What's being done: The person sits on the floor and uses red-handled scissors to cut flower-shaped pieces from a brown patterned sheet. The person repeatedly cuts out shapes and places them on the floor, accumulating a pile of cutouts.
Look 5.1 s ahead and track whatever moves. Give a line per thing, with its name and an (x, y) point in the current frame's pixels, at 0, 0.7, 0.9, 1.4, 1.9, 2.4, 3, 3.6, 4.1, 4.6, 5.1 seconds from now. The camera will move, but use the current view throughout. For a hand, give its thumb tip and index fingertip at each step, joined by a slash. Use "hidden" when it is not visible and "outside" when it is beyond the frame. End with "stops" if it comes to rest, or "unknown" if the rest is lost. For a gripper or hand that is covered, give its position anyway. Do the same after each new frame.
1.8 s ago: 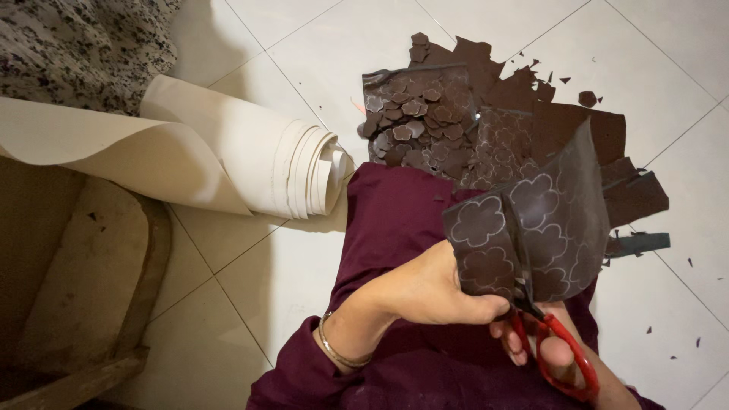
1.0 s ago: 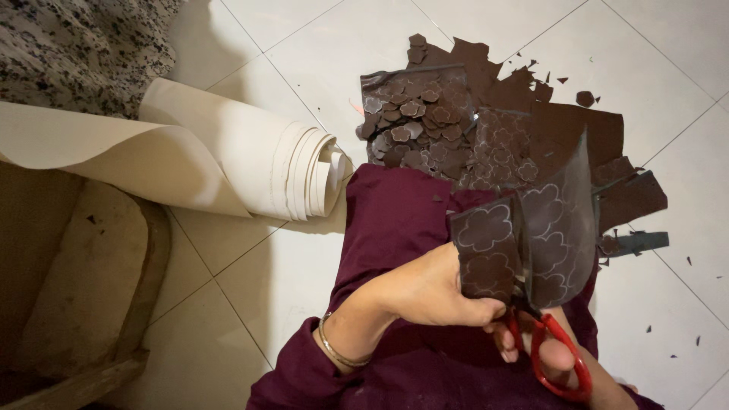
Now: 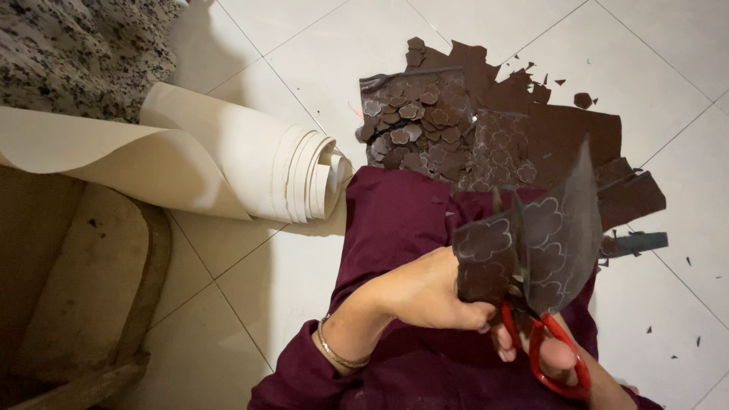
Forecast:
red-handled scissors: (523, 305) (520, 299) (530, 288) (570, 247) (667, 242) (581, 235) (611, 237) (590, 242) (507, 270) stops
brown flower-patterned sheet: (555, 239) (552, 238) (545, 246) (387, 179) stops
brown flower-outlined cutout: hidden hidden (471, 235) (475, 230) (528, 258) (466, 226) (484, 235) (465, 188) (445, 186) (476, 205) (479, 214)
left hand: (486, 315)/(514, 289) (487, 312)/(511, 285) (488, 288)/(510, 201) (495, 234)/(521, 220) (483, 278)/(495, 264) (497, 235)/(494, 217) (468, 221)/(493, 214) (434, 204)/(452, 170) (429, 206)/(439, 160) (449, 223)/(464, 181) (450, 232)/(466, 190)
right hand: (577, 353)/(505, 331) (533, 315)/(499, 330) (552, 325)/(498, 299) (520, 270)/(518, 263) (593, 241)/(589, 246) (543, 265)/(535, 234) (555, 240)/(563, 234) (563, 268)/(534, 231) (507, 300)/(471, 272) (509, 306)/(473, 264) (517, 305)/(475, 262)

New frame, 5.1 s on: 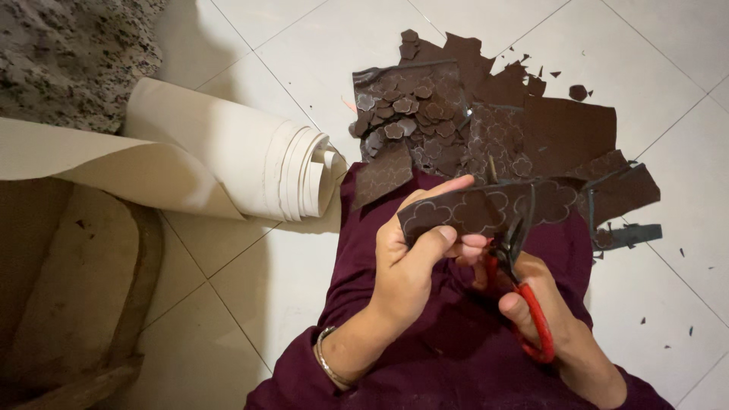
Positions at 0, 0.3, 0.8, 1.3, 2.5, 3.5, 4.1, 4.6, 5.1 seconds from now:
red-handled scissors: (507, 262) (504, 261) (495, 258) (459, 258) (431, 250) (433, 251) (471, 267) (481, 273) (484, 274)
brown flower-outlined cutout: (476, 208) (471, 209) (451, 213) (407, 218) (384, 220) (382, 223) (430, 203) (450, 218) (444, 220)
left hand: (446, 228)/(462, 184) (465, 225)/(461, 184) (452, 223)/(449, 188) (413, 223)/(407, 193) (392, 222)/(385, 202) (381, 228)/(382, 207) (428, 214)/(425, 175) (462, 236)/(449, 191) (461, 235)/(441, 188)
right hand: (516, 301)/(471, 257) (514, 299)/(468, 268) (507, 295)/(476, 290) (478, 279)/(442, 284) (439, 247)/(433, 281) (434, 249)/(421, 276) (482, 305)/(440, 279) (501, 324)/(460, 296) (515, 321)/(459, 296)

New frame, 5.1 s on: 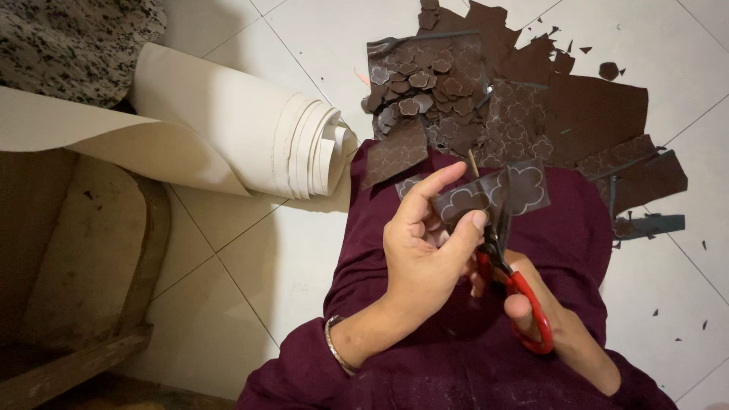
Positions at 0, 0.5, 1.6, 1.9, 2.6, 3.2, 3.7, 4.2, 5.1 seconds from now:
red-handled scissors: (498, 257) (497, 255) (468, 243) (457, 239) (520, 266) (525, 273) (524, 277) (520, 277) (543, 259)
brown flower-outlined cutout: (462, 202) (460, 202) (429, 193) (414, 198) (483, 220) (480, 225) (477, 227) (473, 230) (481, 226)
left hand: (479, 217)/(460, 168) (476, 217)/(459, 170) (443, 202)/(432, 174) (426, 199)/(416, 180) (491, 238)/(489, 232) (498, 241)/(491, 248) (494, 240)/(479, 252) (496, 236)/(478, 251) (498, 237)/(484, 233)
right hand: (528, 306)/(470, 279) (533, 303)/(478, 285) (495, 255)/(471, 284) (470, 242)/(452, 273) (546, 316)/(495, 279) (563, 321)/(500, 266) (577, 332)/(501, 297) (563, 329)/(506, 306) (578, 310)/(518, 265)

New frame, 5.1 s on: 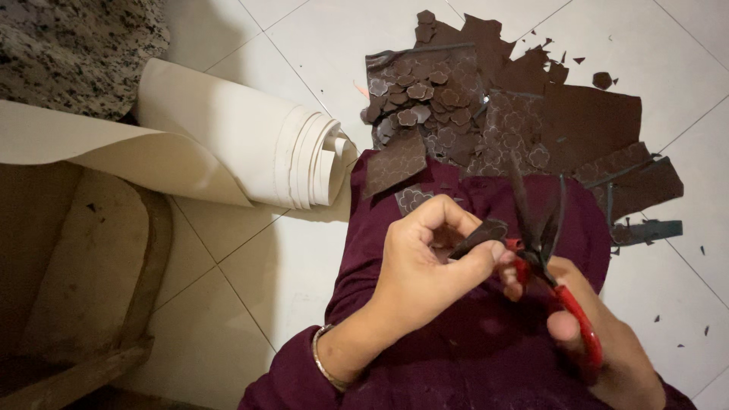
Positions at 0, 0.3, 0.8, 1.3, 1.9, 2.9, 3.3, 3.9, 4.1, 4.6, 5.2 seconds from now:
red-handled scissors: (540, 268) (534, 275) (528, 278) (526, 283) (533, 291) (536, 287) (528, 288) (536, 282) (564, 243) (565, 228) (514, 264)
brown flower-outlined cutout: (478, 237) (482, 230) (482, 233) (484, 238) (483, 240) (473, 240) (475, 236) (476, 233) (482, 238) (482, 221) (479, 218)
left hand: (495, 247)/(481, 244) (493, 246)/(490, 232) (493, 253)/(489, 244) (496, 254)/(485, 256) (495, 258)/(480, 264) (494, 249)/(475, 259) (494, 243)/(480, 252) (495, 242)/(479, 250) (500, 250)/(487, 238) (493, 226)/(488, 220) (487, 225)/(477, 221)
right hand: (575, 319)/(517, 274) (563, 324)/(503, 271) (561, 331)/(492, 290) (574, 338)/(490, 296) (582, 338)/(523, 313) (576, 333)/(522, 311) (575, 335)/(521, 317) (571, 325)/(530, 313) (586, 303)/(517, 263) (523, 268)/(507, 234) (542, 320)/(488, 285)

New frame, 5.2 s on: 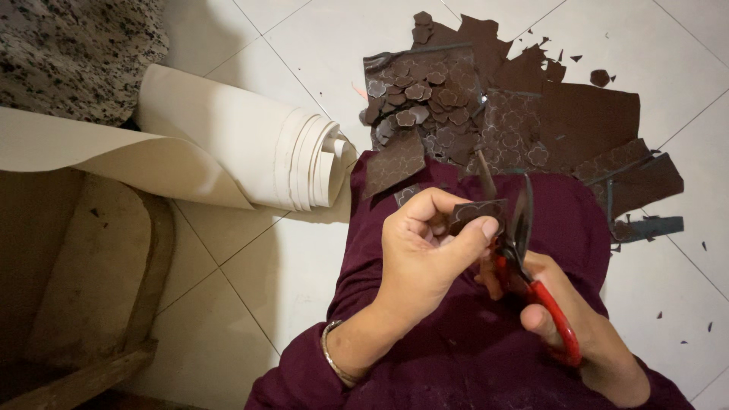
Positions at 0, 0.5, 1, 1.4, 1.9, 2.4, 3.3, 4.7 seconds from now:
red-handled scissors: (515, 262) (515, 264) (518, 273) (519, 272) (528, 278) (538, 276) (575, 185) (496, 244)
brown flower-outlined cutout: (478, 216) (481, 221) (483, 229) (484, 232) (484, 236) (479, 235) (491, 213) (459, 199)
left hand: (487, 224)/(477, 220) (490, 228)/(480, 224) (491, 236)/(479, 230) (493, 239)/(481, 232) (493, 240)/(480, 237) (489, 242)/(477, 237) (492, 230)/(485, 216) (468, 208)/(448, 205)
right hand: (542, 317)/(489, 284) (558, 316)/(484, 282) (565, 323)/(495, 273) (573, 322)/(484, 272) (591, 323)/(513, 294) (588, 321)/(523, 286) (515, 211)/(514, 205) (506, 285)/(464, 264)

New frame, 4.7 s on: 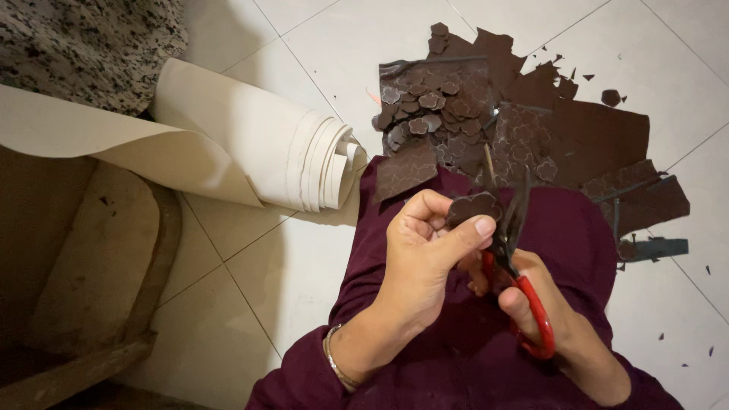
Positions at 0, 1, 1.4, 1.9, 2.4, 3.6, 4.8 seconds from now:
red-handled scissors: (506, 257) (514, 261) (511, 253) (513, 230) (505, 225) (508, 225) (519, 261)
brown flower-outlined cutout: (473, 211) (473, 207) (470, 204) (428, 156) (431, 105) stops
small brown flower-outlined square: hidden hidden hidden hidden (421, 180) (472, 232) (479, 207)
left hand: (482, 220)/(462, 216) (480, 223)/(464, 214) (474, 218)/(461, 208) (437, 168)/(437, 157) (429, 212)/(433, 192) (453, 218)/(451, 212) (488, 224)/(472, 199)
right hand: (515, 298)/(471, 275) (544, 293)/(505, 295) (538, 275)/(504, 291) (532, 222)/(498, 257) (512, 221)/(493, 252) (479, 233)/(482, 235) (516, 300)/(481, 271)

